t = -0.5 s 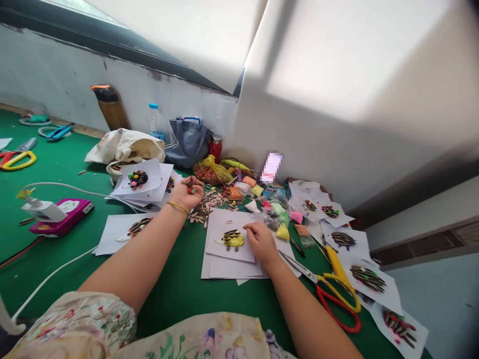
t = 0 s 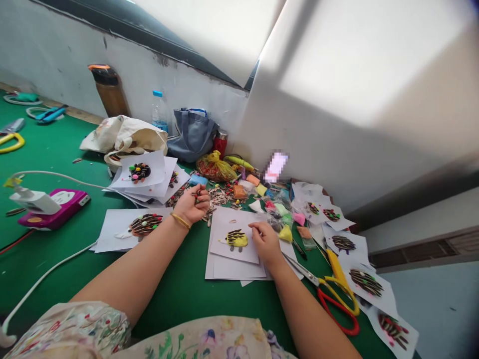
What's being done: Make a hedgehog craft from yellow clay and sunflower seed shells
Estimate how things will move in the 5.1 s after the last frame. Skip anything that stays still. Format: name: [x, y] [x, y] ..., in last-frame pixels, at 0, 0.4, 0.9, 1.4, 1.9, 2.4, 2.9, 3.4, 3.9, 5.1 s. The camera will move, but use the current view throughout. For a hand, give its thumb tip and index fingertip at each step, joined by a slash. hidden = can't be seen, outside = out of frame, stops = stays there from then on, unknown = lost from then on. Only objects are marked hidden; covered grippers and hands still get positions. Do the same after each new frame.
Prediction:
handful of sunflower seed shells: [198, 196] [222, 214] [215, 210] [214, 209] [213, 210] [216, 214] [217, 214] [214, 212] [214, 212] [222, 215]
sunflower seed shell: hidden [233, 210] [246, 227] [241, 236] [238, 237] hidden hidden hidden hidden hidden
left hand: [203, 185]/[202, 187] [232, 203]/[232, 209] [225, 199]/[228, 202] [222, 198]/[225, 199] [222, 198]/[225, 199] [225, 201]/[228, 202] [222, 201]/[225, 202] [221, 200]/[222, 201] [221, 199]/[222, 200] [221, 202]/[229, 203]
right hand: [255, 228]/[248, 227] [236, 213]/[235, 207] [250, 227]/[248, 228] [245, 237]/[241, 239] [241, 239]/[240, 242] [237, 230]/[232, 227] [235, 217]/[233, 220] [251, 237]/[248, 236] [247, 239]/[242, 239] [240, 209]/[236, 210]

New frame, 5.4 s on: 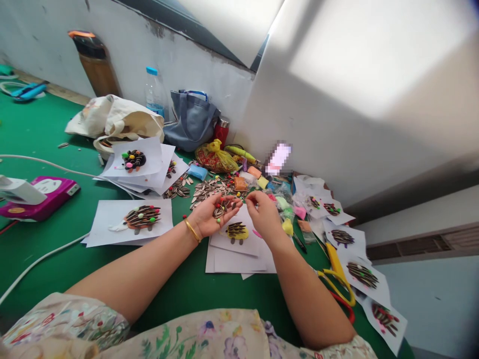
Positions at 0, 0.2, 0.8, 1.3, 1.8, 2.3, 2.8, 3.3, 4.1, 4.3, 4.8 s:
sunflower seed shell: hidden hidden [244, 207] [244, 226] [241, 235] [239, 235] [238, 234] hidden hidden hidden hidden
right hand: [250, 199]/[245, 199] [251, 199]/[245, 194] [247, 209]/[246, 209] [252, 232]/[244, 227] [246, 238]/[241, 236] [243, 236]/[239, 237] [243, 235]/[240, 237] [234, 202]/[228, 200] [251, 233]/[248, 233] [251, 236]/[246, 235] [249, 235]/[243, 235]

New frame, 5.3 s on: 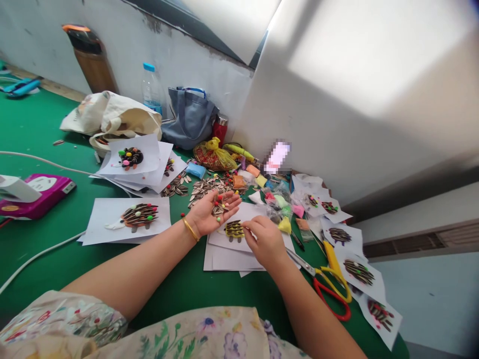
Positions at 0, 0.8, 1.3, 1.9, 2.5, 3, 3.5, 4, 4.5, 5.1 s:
sunflower seed shell: hidden [246, 207] [244, 222] [241, 223] hidden hidden hidden hidden hidden hidden
right hand: [245, 228]/[239, 226] [252, 210]/[246, 208] [249, 223]/[244, 223] [246, 225]/[241, 225] [222, 211]/[217, 212] [233, 202]/[226, 198] [252, 228]/[250, 229] [249, 228]/[247, 230] [250, 228]/[247, 229] [231, 208]/[225, 207]

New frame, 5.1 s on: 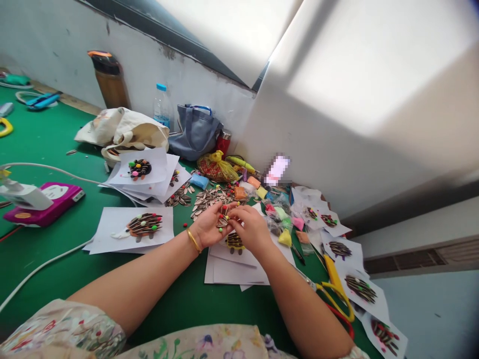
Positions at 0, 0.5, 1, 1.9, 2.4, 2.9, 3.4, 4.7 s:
sunflower seed shell: hidden [242, 217] [247, 241] [246, 241] hidden hidden hidden hidden
right hand: [234, 219]/[228, 218] [245, 217]/[241, 217] [252, 244]/[249, 242] [251, 244]/[246, 243] [252, 241]/[246, 238] [230, 216]/[228, 211] [235, 214]/[229, 212] [235, 213]/[228, 211]

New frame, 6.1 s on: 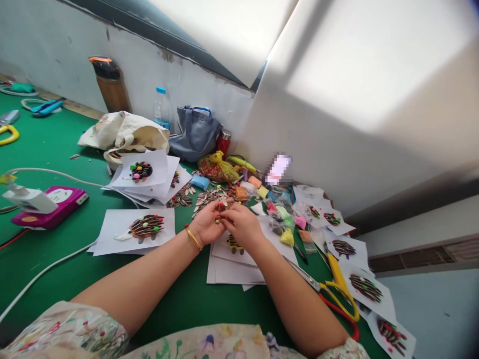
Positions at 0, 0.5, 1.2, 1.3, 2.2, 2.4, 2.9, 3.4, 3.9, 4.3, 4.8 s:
sunflower seed shell: hidden [229, 207] [251, 242] [250, 243] [246, 243] hidden hidden hidden hidden hidden hidden
left hand: [224, 202]/[232, 199] [217, 194]/[224, 191] [229, 207]/[231, 207] [230, 207]/[231, 208] [231, 210]/[233, 209] [232, 213]/[230, 216] [198, 198]/[197, 199] [203, 197]/[203, 197] [247, 244]/[249, 245] [234, 257]/[245, 230] [233, 259]/[244, 229]
right hand: [224, 218]/[220, 217] [233, 208]/[228, 209] [257, 246]/[252, 243] [257, 245]/[251, 244] [252, 246]/[246, 244] [258, 243]/[253, 239] [259, 241]/[254, 239] [262, 240]/[256, 236] [256, 247]/[252, 247] [254, 246]/[248, 247] [251, 246]/[246, 246]

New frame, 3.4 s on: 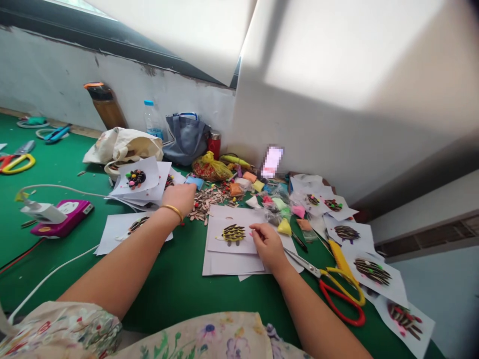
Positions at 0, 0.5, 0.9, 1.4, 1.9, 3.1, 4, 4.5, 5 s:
small bag of red clay: [266, 198] [266, 198] [266, 198] [266, 198] [266, 198] [266, 198] [270, 190] [242, 219] [241, 223]
left hand: [195, 196]/[195, 197] [238, 236]/[241, 237] [229, 250]/[238, 223] [228, 252]/[236, 223] [228, 252]/[236, 225] [237, 242]/[236, 220] [221, 202]/[220, 210] [232, 216]/[236, 214] [236, 224]/[237, 221]
right hand: [254, 232]/[249, 229] [247, 238]/[244, 239] [247, 238]/[242, 239] [245, 238]/[240, 239] [244, 238]/[242, 240] [258, 228]/[255, 216] [266, 195]/[269, 190] [242, 220]/[238, 214] [243, 224]/[236, 222]

